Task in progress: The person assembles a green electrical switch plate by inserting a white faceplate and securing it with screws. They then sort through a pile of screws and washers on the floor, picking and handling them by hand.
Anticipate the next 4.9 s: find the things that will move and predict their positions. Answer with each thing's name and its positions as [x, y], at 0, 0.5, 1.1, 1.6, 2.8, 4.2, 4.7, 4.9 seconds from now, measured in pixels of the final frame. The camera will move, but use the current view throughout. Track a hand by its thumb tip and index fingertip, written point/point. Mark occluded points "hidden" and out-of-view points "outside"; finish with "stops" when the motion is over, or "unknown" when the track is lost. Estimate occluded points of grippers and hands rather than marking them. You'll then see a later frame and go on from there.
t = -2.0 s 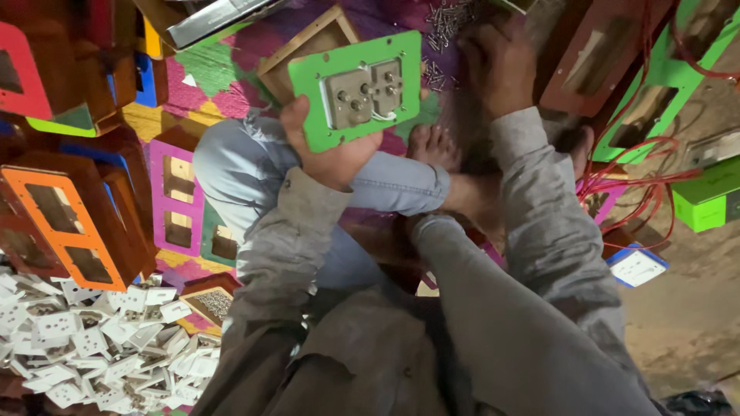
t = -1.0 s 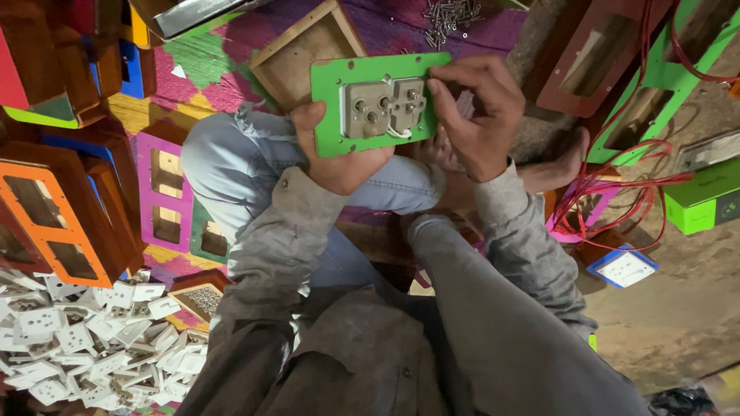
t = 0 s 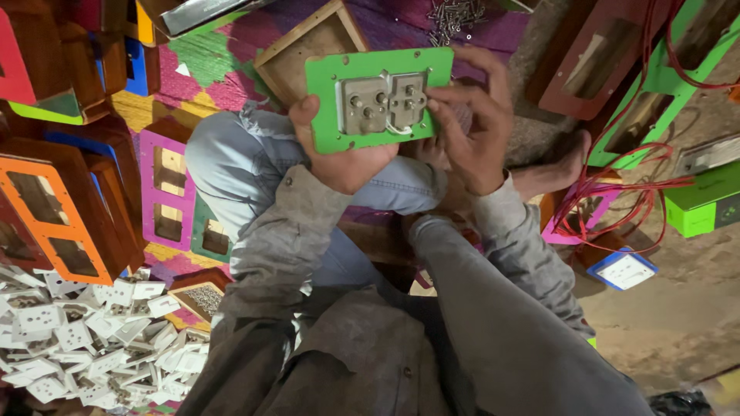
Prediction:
green switch plate with white socket faceplate: [379, 98] [381, 99] [382, 100] [376, 97] [408, 120] [415, 126] stops
left hand: [309, 96]/[363, 67] [312, 100]/[366, 61] [312, 97]/[373, 67] [339, 107]/[377, 53] [409, 107]/[409, 92] [420, 130]/[409, 93] [422, 135]/[410, 99] [423, 136]/[414, 105]
right hand: [428, 99]/[432, 83] [436, 100]/[447, 76] [436, 101]/[443, 76] [387, 179]/[413, 116] [441, 69]/[445, 53] [471, 110]/[476, 109] [451, 113]/[475, 105] [449, 116]/[479, 94]

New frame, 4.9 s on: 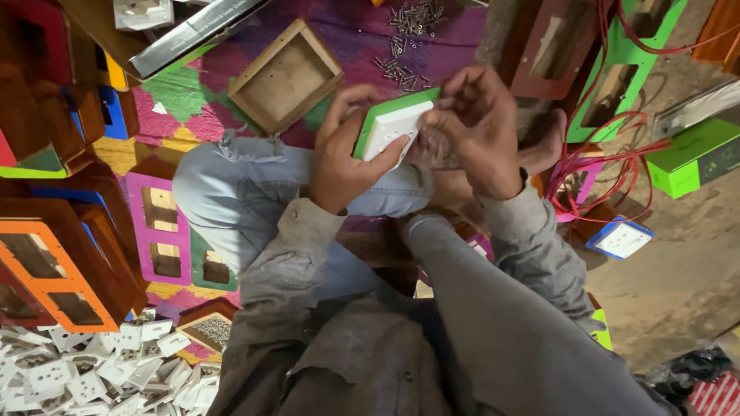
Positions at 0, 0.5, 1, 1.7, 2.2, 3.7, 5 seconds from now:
green switch plate with white socket faceplate: [394, 128] [394, 128] [392, 126] [385, 103] [365, 102] [333, 93] [386, 134]
left hand: [403, 139]/[389, 110] [404, 127]/[390, 94] [400, 125]/[388, 91] [421, 126]/[373, 67] [351, 108]/[348, 58] [297, 94]/[312, 47] [358, 117]/[401, 82]
right hand: [425, 116]/[451, 90] [427, 107]/[450, 82] [429, 107]/[449, 80] [394, 147]/[409, 117] [418, 98]/[411, 80] [403, 63]/[395, 49] [417, 95]/[420, 77]

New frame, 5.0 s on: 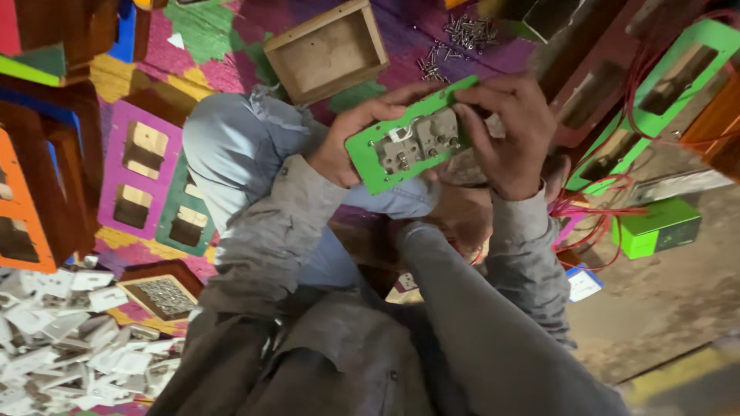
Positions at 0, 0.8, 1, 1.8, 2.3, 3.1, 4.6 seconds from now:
green switch plate with white socket faceplate: [414, 135] [427, 149] [432, 154] [445, 176] [449, 175] [431, 120] [380, 103]
left hand: [393, 110]/[441, 89] [396, 119]/[450, 98] [404, 121]/[453, 102] [415, 150]/[484, 119] [419, 151]/[483, 118] [378, 107]/[404, 96] [406, 115]/[395, 86]
right hand: [456, 106]/[466, 90] [481, 134]/[488, 114] [479, 125]/[485, 98] [507, 152]/[534, 140] [512, 159]/[532, 140] [479, 143]/[488, 126] [485, 98]/[494, 99]

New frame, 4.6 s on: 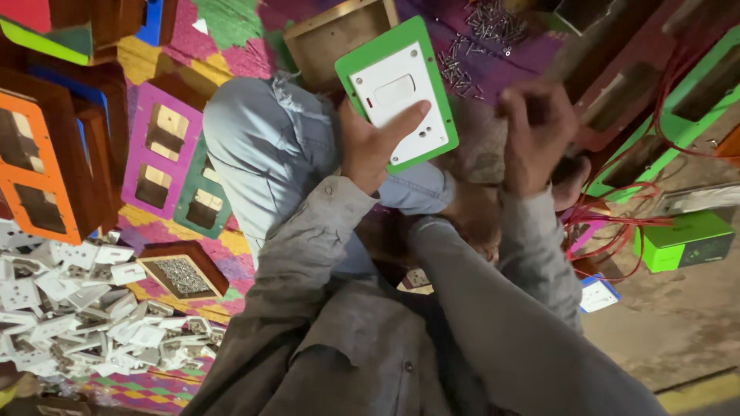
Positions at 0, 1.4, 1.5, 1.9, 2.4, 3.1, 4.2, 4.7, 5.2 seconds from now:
green switch plate with white socket faceplate: [397, 96] [407, 103] [412, 104] [412, 106] [419, 81] [449, 154] [414, 111] [420, 116] [424, 121]
left hand: [423, 108]/[414, 79] [438, 119]/[424, 97] [441, 126]/[431, 105] [440, 123]/[426, 100] [421, 117]/[355, 50] [419, 192]/[482, 139] [380, 104]/[442, 93] [385, 101]/[446, 106] [393, 105]/[449, 110]
right hand: [507, 95]/[515, 96] [443, 146]/[469, 138] [446, 146]/[472, 140] [448, 144]/[481, 136] [478, 126]/[479, 123] [524, 128]/[510, 128] [513, 66]/[519, 70] [480, 103]/[489, 91] [470, 101]/[481, 88]

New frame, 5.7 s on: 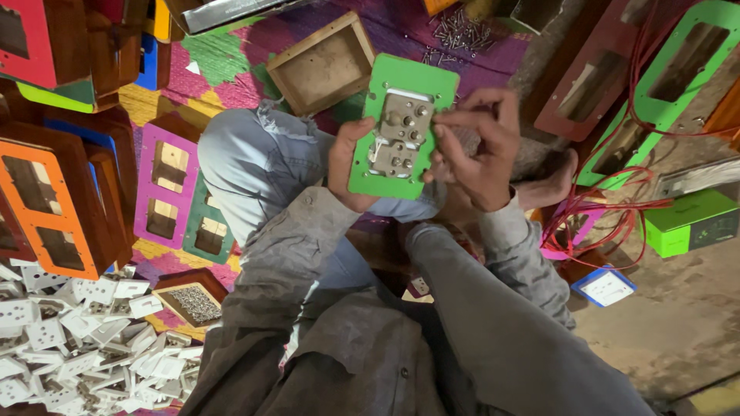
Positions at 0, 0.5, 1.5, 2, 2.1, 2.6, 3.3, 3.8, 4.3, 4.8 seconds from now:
green switch plate with white socket faceplate: [401, 128] [392, 123] [378, 115] [386, 116] [390, 119] [398, 127] stops
left hand: [367, 117]/[425, 112] [362, 115]/[417, 106] [350, 111]/[401, 102] [353, 109]/[413, 96] [358, 110]/[412, 103] [370, 128]/[415, 112] [367, 124]/[419, 119] [360, 121]/[420, 113] [360, 119]/[419, 112] [363, 125]/[413, 115]
right hand: [436, 128]/[444, 116] [469, 112]/[480, 106] [462, 38]/[468, 34] [457, 94]/[461, 87] [450, 103]/[458, 92] [448, 111]/[461, 93] [436, 108]/[444, 90] [438, 119]/[443, 102] [435, 122]/[442, 104] [442, 124]/[447, 97]

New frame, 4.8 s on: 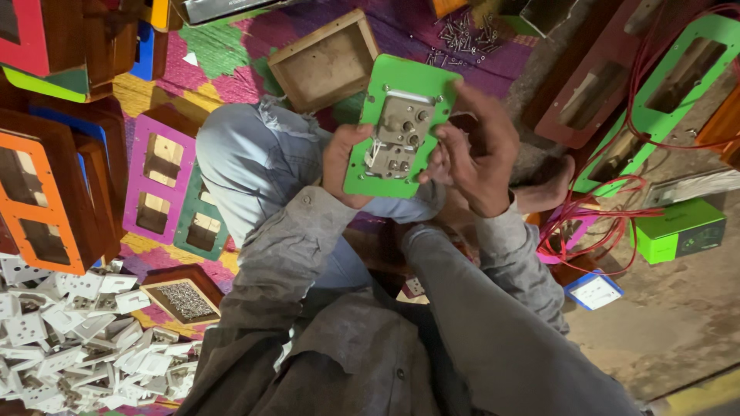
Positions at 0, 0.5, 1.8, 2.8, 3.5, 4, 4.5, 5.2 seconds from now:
green switch plate with white socket faceplate: [400, 127] [400, 128] [426, 126] [380, 120] [364, 110] [386, 120] [394, 126] [394, 128]
left hand: [364, 124]/[415, 117] [364, 127]/[421, 120] [431, 164]/[425, 89] [378, 129]/[379, 79] [337, 110]/[381, 91] [354, 111]/[408, 100] [359, 121]/[416, 113] [355, 119]/[410, 108]
right hand: [444, 127]/[451, 100] [443, 124]/[452, 111] [447, 115]/[448, 101] [462, 108]/[458, 88] [472, 70]/[476, 64] [447, 105]/[458, 96] [434, 106]/[439, 89] [436, 111]/[440, 93]

